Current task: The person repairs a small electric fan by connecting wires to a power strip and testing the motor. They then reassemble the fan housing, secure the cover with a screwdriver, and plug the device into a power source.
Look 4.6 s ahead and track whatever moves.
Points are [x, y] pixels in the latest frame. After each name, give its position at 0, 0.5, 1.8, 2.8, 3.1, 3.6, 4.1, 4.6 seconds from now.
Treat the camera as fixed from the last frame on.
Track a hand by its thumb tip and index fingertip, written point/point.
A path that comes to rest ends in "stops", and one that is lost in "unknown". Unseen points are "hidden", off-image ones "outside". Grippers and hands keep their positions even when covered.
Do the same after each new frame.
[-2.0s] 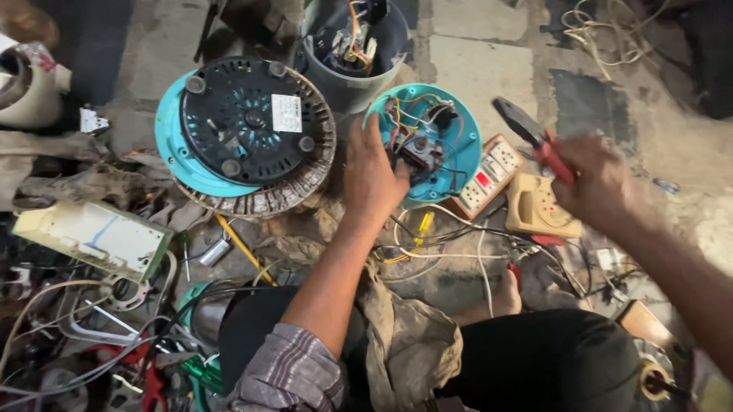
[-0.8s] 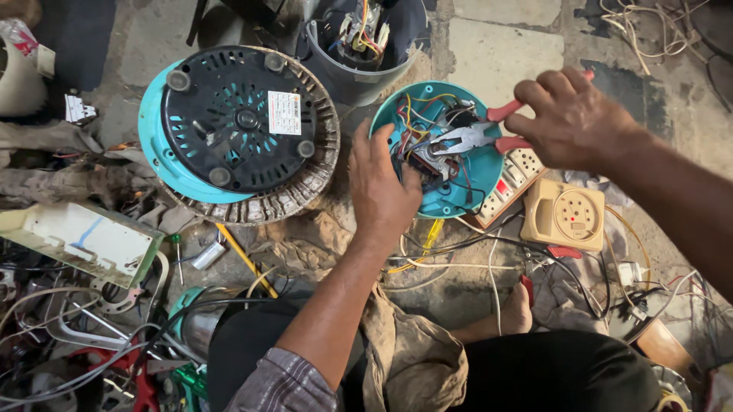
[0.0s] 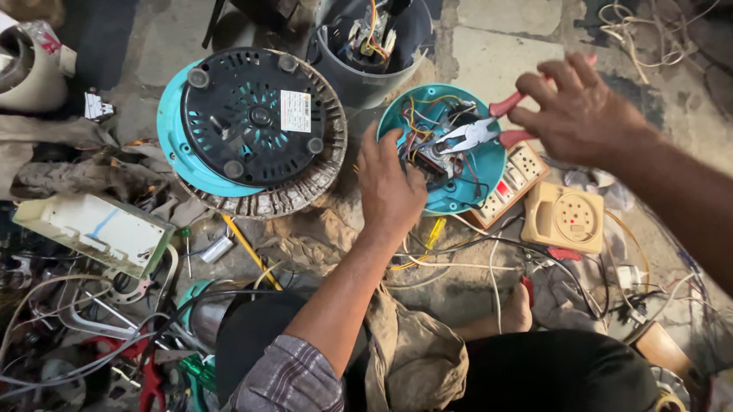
red-handled pliers: [490, 129] [490, 127] [451, 294] [441, 289] stops
teal motor housing: [441, 149] [443, 149] [462, 170] [454, 176] [466, 181] [480, 181] [466, 162] [464, 153]
left hand: [411, 170]/[395, 128] [407, 169]/[396, 130] [425, 177]/[429, 161] [439, 218]/[437, 203] [473, 213]/[463, 206] [426, 194]/[423, 187] [451, 225]/[443, 214] [440, 222]/[444, 205]
right hand: [535, 126]/[518, 112] [530, 133]/[528, 109] [477, 310]/[457, 287] [467, 276]/[464, 269] [465, 276]/[463, 270] [467, 272]/[464, 267] [489, 210]/[489, 198] [474, 212]/[476, 203]

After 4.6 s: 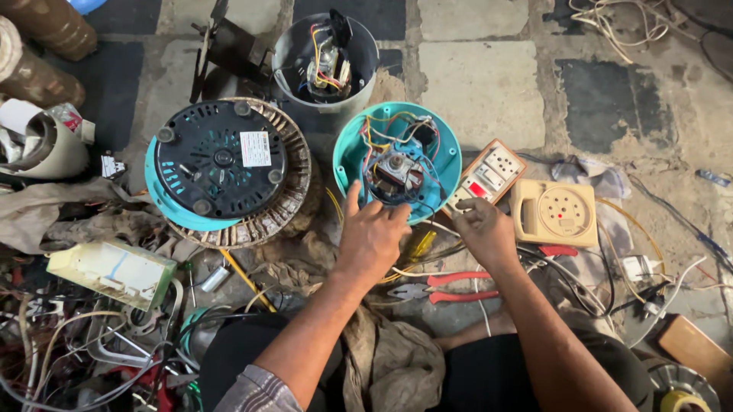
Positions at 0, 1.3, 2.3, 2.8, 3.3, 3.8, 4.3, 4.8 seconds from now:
teal motor housing: [397, 162] [395, 198] [363, 213] stops
teal vented round cover: [165, 197] [165, 197] [165, 197] [165, 197] [216, 164] [305, 90] [394, 149] [389, 141]
black vented round cover: [220, 158] [220, 158] [220, 158] [206, 177] [59, 211] [141, 174] [215, 180] [209, 170]
left hand: [406, 229]/[405, 212] [405, 260]/[411, 239] [167, 195]/[146, 194] [177, 204]/[143, 207] [92, 249]/[84, 265] [139, 215]/[108, 217] [191, 198]/[162, 197] [336, 133]/[322, 102]
right hand: [456, 217]/[460, 208] [436, 234]/[431, 224] [440, 281]/[436, 259] [299, 291]/[289, 259] [230, 160]/[257, 130] [358, 117]/[357, 104] [449, 191]/[444, 170] [458, 162]/[444, 147]

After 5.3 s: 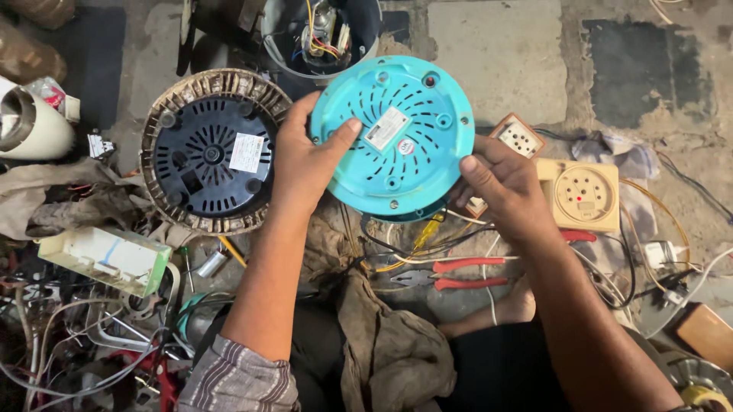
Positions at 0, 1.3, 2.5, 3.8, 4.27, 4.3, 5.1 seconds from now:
teal motor housing: [401, 217] [405, 174] [402, 178] [385, 194] stops
teal vented round cover: [392, 135] [237, 68] [283, 80] [306, 75] [370, 110] [372, 112] [374, 122]
left hand: [355, 125]/[333, 96] [180, 106]/[184, 75] [223, 99]/[187, 78] [243, 102]/[228, 83] [314, 111]/[295, 82] [317, 113]/[299, 82] [321, 125]/[305, 98]
right hand: [466, 159]/[449, 144] [474, 170]/[481, 153] [454, 237]/[452, 212] [490, 183]/[491, 162] [503, 216]/[499, 193] [498, 214]/[494, 190] [470, 136]/[458, 113]

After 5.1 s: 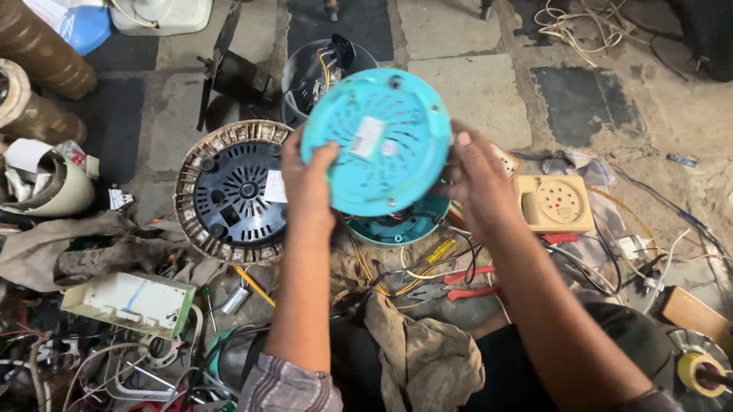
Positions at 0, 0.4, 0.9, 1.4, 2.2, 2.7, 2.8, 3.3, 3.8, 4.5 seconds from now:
teal vented round cover: [374, 141] [499, 128] [501, 111] [486, 114] [497, 125] [489, 128] [488, 128] [479, 131] [477, 138] [474, 142]
left hand: [331, 145]/[312, 124] [399, 153]/[394, 140] [406, 141]/[400, 131] [403, 127]/[399, 124] [404, 127]/[403, 122] [398, 126]/[397, 114] [394, 131]/[394, 110] [397, 132]/[392, 128] [396, 136]/[388, 132] [395, 136]/[387, 132]
right hand: [461, 143]/[445, 128] [544, 144]/[526, 130] [499, 144]/[474, 140] [494, 133]/[469, 136] [505, 142]/[472, 141] [497, 140]/[460, 137] [497, 138]/[460, 135] [492, 139]/[461, 138] stops

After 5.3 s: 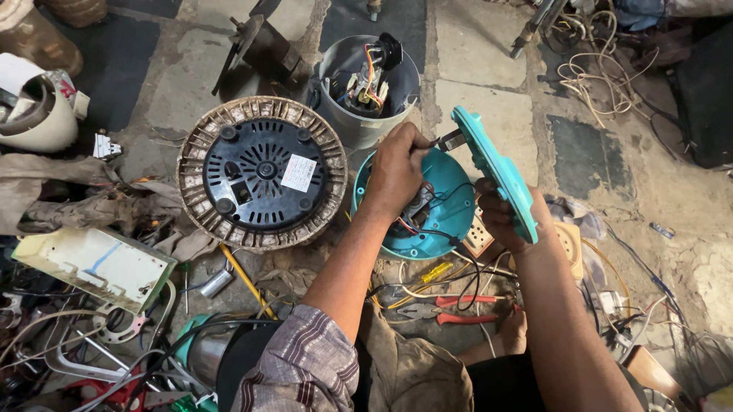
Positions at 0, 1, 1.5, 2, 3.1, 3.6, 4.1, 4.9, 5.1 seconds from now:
teal vented round cover: [496, 173] [512, 193] [494, 208] [490, 210] [488, 203] [464, 149] [424, 124] [430, 125] [430, 125]
left hand: [424, 150]/[419, 143] [436, 157]/[440, 146] [439, 162]/[443, 154] [440, 163]/[441, 155] [434, 165]/[437, 158] [406, 164]/[407, 113] [360, 136]/[362, 116] [365, 130]/[370, 112] [364, 129]/[367, 112]
right hand: [508, 176]/[484, 168] [513, 170]/[495, 159] [490, 179]/[481, 167] [492, 177]/[484, 161] [493, 177]/[483, 161] [501, 133]/[485, 133] [467, 183]/[448, 188] [469, 173]/[474, 144] [486, 148]/[470, 139]

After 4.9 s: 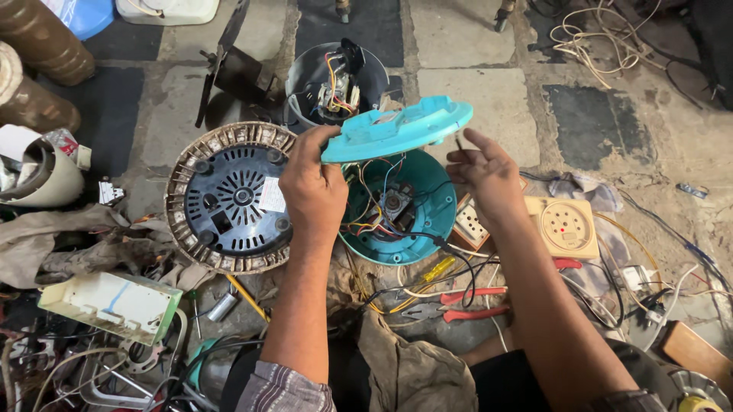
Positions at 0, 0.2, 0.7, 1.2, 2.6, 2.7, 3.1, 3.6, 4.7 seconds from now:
teal vented round cover: [396, 129] [397, 128] [395, 129] [394, 127] [403, 200] [400, 199] [391, 195] [389, 199] [395, 196]
left hand: [333, 144]/[331, 128] [333, 143]/[330, 128] [330, 144]/[328, 127] [332, 143]/[327, 128] [357, 223]/[365, 212] [341, 219]/[352, 201] [328, 217]/[334, 176] [322, 212]/[328, 174] [360, 195]/[340, 159]
right hand: [463, 165]/[466, 134] [477, 136]/[461, 129] [421, 147]/[417, 149] [419, 146]/[421, 148] [454, 193]/[460, 166] [448, 195]/[458, 167] [445, 201]/[455, 174] [445, 236]/[454, 182] [439, 245]/[456, 194]

